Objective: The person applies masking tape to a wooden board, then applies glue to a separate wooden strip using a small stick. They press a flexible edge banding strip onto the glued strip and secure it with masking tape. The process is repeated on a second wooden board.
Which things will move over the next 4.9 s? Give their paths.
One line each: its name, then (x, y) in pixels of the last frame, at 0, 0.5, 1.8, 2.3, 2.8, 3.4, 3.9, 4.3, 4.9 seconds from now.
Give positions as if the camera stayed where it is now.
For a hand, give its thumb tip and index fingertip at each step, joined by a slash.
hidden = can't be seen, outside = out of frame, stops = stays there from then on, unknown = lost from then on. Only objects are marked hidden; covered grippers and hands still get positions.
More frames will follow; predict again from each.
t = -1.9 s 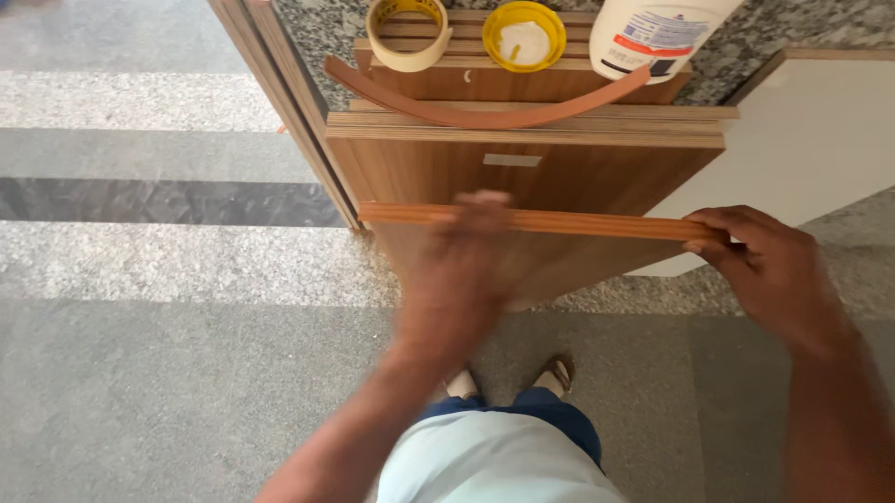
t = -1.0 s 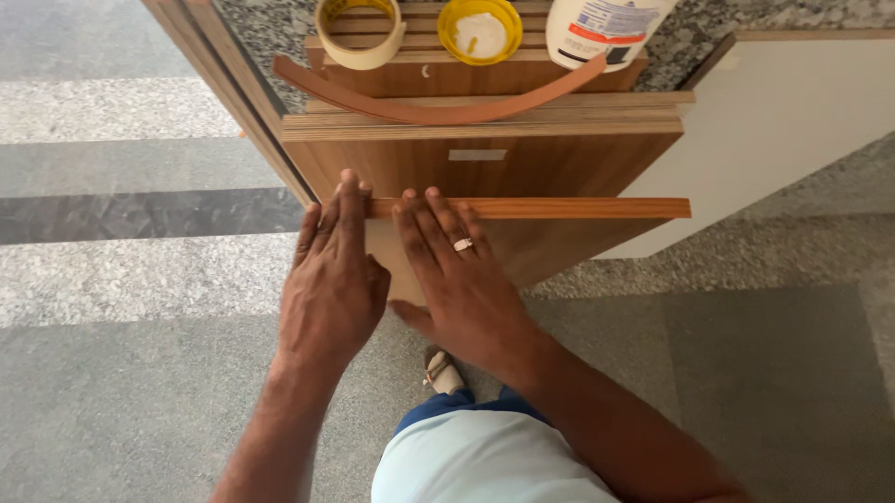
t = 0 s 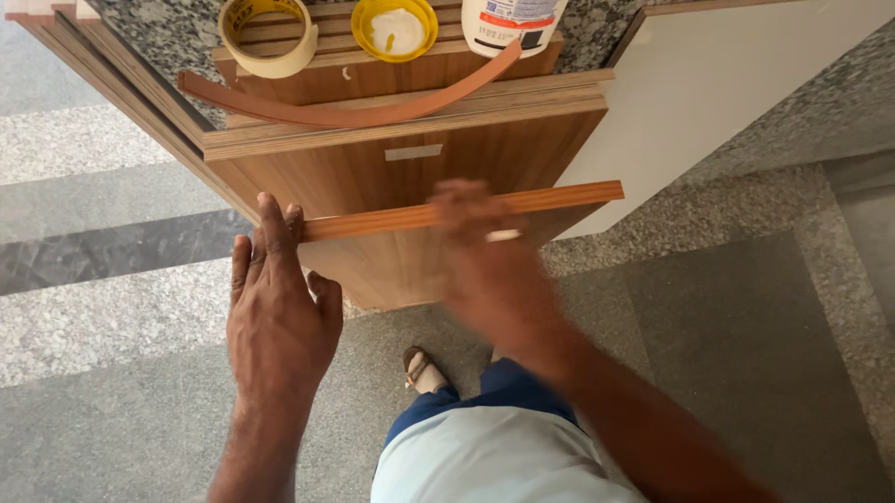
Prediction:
wooden board with orange edge banding: (417, 254) (415, 253) (435, 252) (437, 253) (436, 249) (444, 249) (446, 252) (435, 253) (438, 254)
left hand: (309, 275)/(256, 196) (312, 270)/(258, 192) (291, 247)/(286, 179) (383, 250)/(385, 162) (329, 240)/(321, 151) (259, 197)/(237, 136) (330, 192)/(301, 114) (307, 245)/(299, 157) (308, 250)/(301, 157)
right hand: (443, 286)/(447, 196) (436, 285)/(452, 193) (608, 212)/(613, 180) (607, 211)/(615, 186) (608, 206)/(617, 181) (610, 206)/(615, 179) (607, 213)/(611, 187) (604, 210)/(606, 184) (604, 216)/(613, 188)

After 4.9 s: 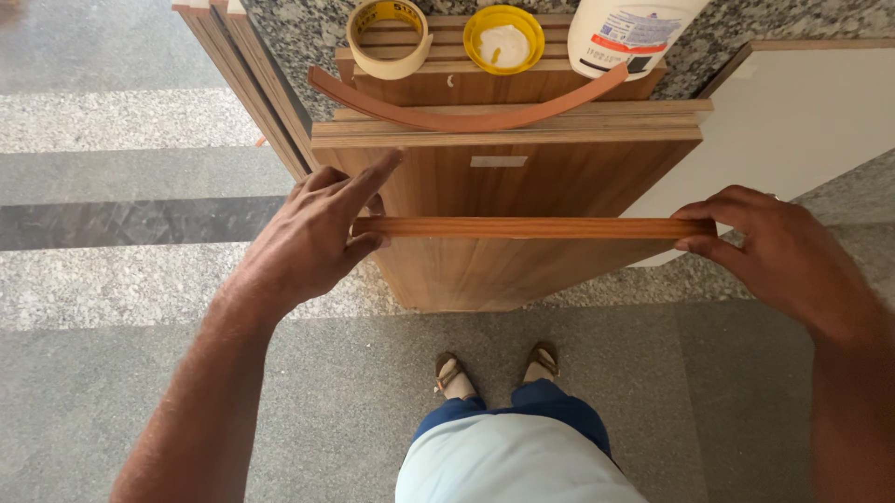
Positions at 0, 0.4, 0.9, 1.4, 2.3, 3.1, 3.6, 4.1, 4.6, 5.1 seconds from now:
roll of masking tape: (389, 38) (389, 38) (389, 38) (389, 38) (389, 38) (409, 35) (310, 273) (354, 231) (348, 230) (344, 231)
wooden board with orange edge banding: (503, 263) (499, 264) (495, 279) (499, 277) (502, 271) (495, 276) (485, 276) (492, 277) (497, 266) (502, 269)
left hand: (384, 242)/(393, 155) (381, 246)/(393, 164) (374, 263)/(391, 181) (379, 265)/(392, 187) (387, 253)/(398, 180) (407, 55)/(398, 41) (341, 273)/(319, 252) (402, 239)/(362, 213) (389, 244)/(353, 216) (380, 250)/(348, 223)
right hand: (678, 248)/(690, 222) (652, 262)/(669, 222) (492, 272)/(509, 238) (667, 267)/(680, 245) (645, 259)/(648, 220) (474, 257)/(474, 212) (382, 219)/(396, 197) (385, 231)/(416, 186) (518, 226)/(543, 175) (711, 226)/(729, 183)

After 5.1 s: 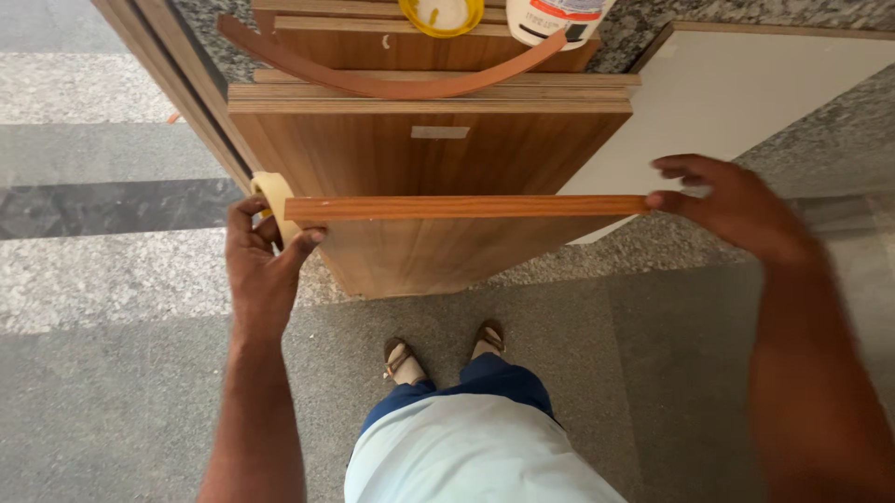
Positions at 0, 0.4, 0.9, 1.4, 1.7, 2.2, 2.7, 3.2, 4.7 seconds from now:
roll of masking tape: (274, 208) (283, 209) (287, 210) (284, 216) (286, 214) (280, 210) (282, 208) (291, 208) (340, 303)
wooden board with orange edge banding: (447, 246) (436, 250) (441, 254) (445, 259) (439, 253) (441, 247) (440, 248) (445, 246) (443, 279)
left hand: (318, 231)/(279, 202) (331, 224)/(292, 196) (336, 225)/(297, 195) (325, 227)/(298, 202) (334, 229)/(294, 199) (319, 224)/(284, 197) (323, 227)/(289, 199) (335, 226)/(299, 197) (370, 316)/(361, 297)
right hand: (641, 198)/(655, 157) (419, 287)/(408, 188) (336, 277)/(312, 179) (287, 266)/(270, 155) (452, 246)/(455, 135) (542, 249)/(553, 146) (457, 227)/(482, 160) (452, 231)/(452, 166) (359, 236)/(364, 234)

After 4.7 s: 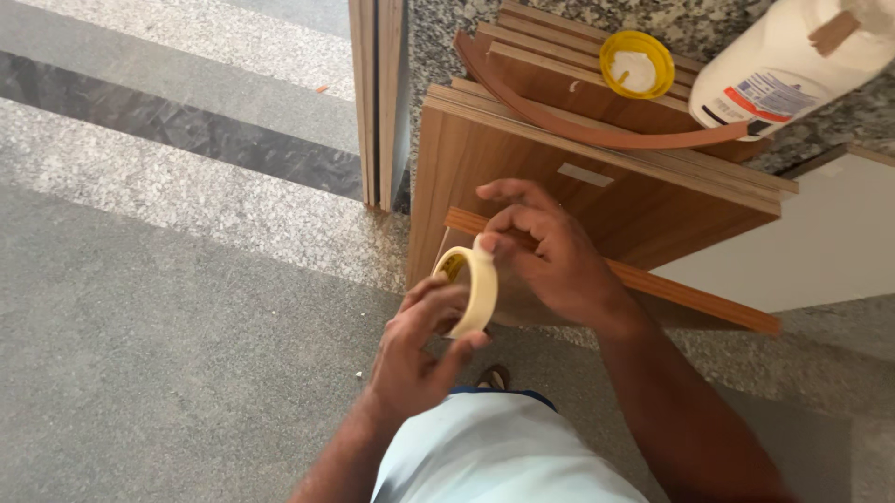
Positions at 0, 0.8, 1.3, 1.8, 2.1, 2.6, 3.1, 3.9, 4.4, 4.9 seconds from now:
roll of masking tape: (464, 291) (452, 278) (450, 275) (455, 267) (456, 265) (456, 267) (466, 304) (478, 267) (486, 279) (491, 269)
wooden board with orange edge banding: (545, 305) (546, 297) (547, 292) (548, 289) (546, 287) (551, 290) (549, 292) (559, 280) (555, 286) (557, 289)
left hand: (471, 312)/(467, 293) (459, 277)/(464, 283) (455, 272)/(464, 279) (461, 247)/(467, 285) (458, 249)/(466, 283) (455, 243)/(469, 272) (474, 279)/(481, 297) (491, 257)/(494, 289) (486, 254)/(494, 286) (490, 242)/(497, 275)
right hand: (487, 241)/(488, 240) (478, 196)/(489, 195) (479, 192)/(490, 192) (470, 225)/(461, 234) (463, 218)/(462, 225) (459, 243)/(489, 225) (459, 231)/(488, 213) (523, 170)/(521, 183) (496, 218)/(499, 227) (503, 237)/(507, 216)

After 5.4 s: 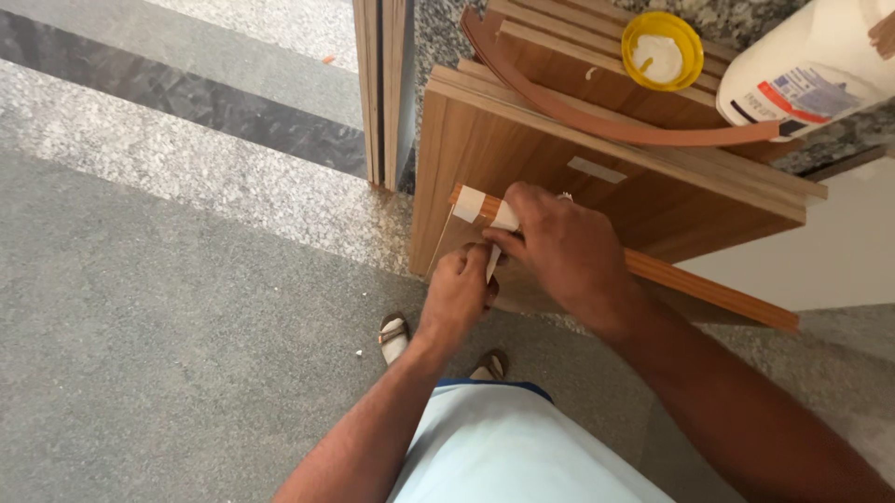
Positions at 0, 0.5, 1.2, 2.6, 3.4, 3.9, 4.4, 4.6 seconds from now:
roll of masking tape: (491, 265) (494, 277) (508, 277) (518, 329) (538, 291) (547, 281) (536, 289) (534, 289)
wooden board with orange edge banding: (559, 282) (554, 280) (568, 283) (555, 278) (579, 277) (579, 280) (561, 283) (557, 284)
left hand: (481, 243)/(498, 267) (509, 297)/(520, 288) (519, 279)/(524, 307) (522, 289)/(529, 309) (565, 298)/(561, 321) (556, 285)/(565, 308) (544, 264)/(544, 303) (540, 268)/(540, 306)
right hand: (486, 237)/(523, 215) (514, 246)/(520, 190) (547, 205)/(553, 202) (511, 251)/(550, 227) (584, 213)/(587, 220) (572, 201)/(578, 204) (543, 233)/(528, 226) (541, 219)/(534, 223)

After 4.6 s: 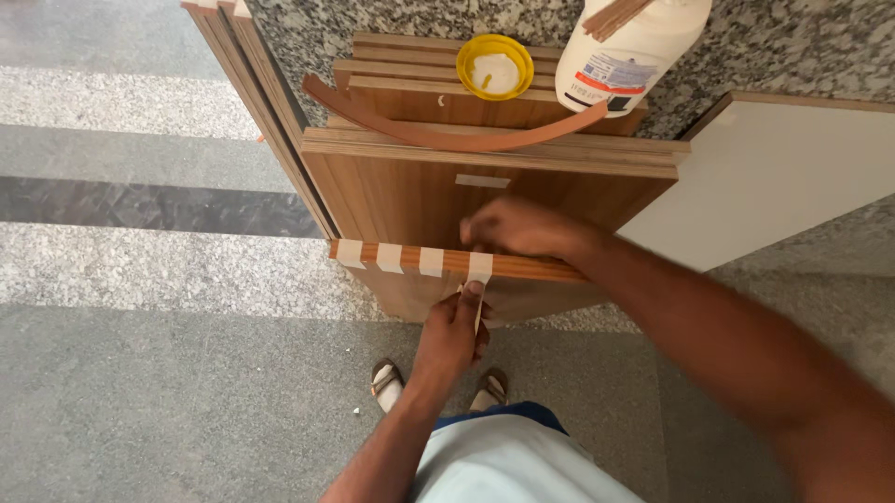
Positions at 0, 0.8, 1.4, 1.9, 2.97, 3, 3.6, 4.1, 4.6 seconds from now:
roll of masking tape: (475, 303) (488, 328) (483, 314) (506, 306) (510, 299) (509, 300) (511, 304) (522, 332) (541, 305)
wooden board with orange edge banding: (501, 292) (469, 286) (463, 279) (465, 280) (472, 282) (471, 284) (466, 284) (469, 283) (483, 278)
left hand: (474, 281)/(488, 317) (469, 282)/(484, 309) (498, 334)/(510, 321) (524, 320)/(531, 331) (514, 290)/(531, 321) (514, 289)/(529, 320) (510, 279)/(523, 314) (519, 310)/(532, 329) (558, 334)/(573, 318)
right hand: (466, 235)/(465, 241) (464, 283)/(489, 253) (483, 281)/(477, 222) (520, 255)/(521, 255) (512, 231)/(524, 234) (511, 235)/(523, 238) (516, 273)/(524, 254) (501, 277)/(534, 250) (561, 299)/(560, 271)

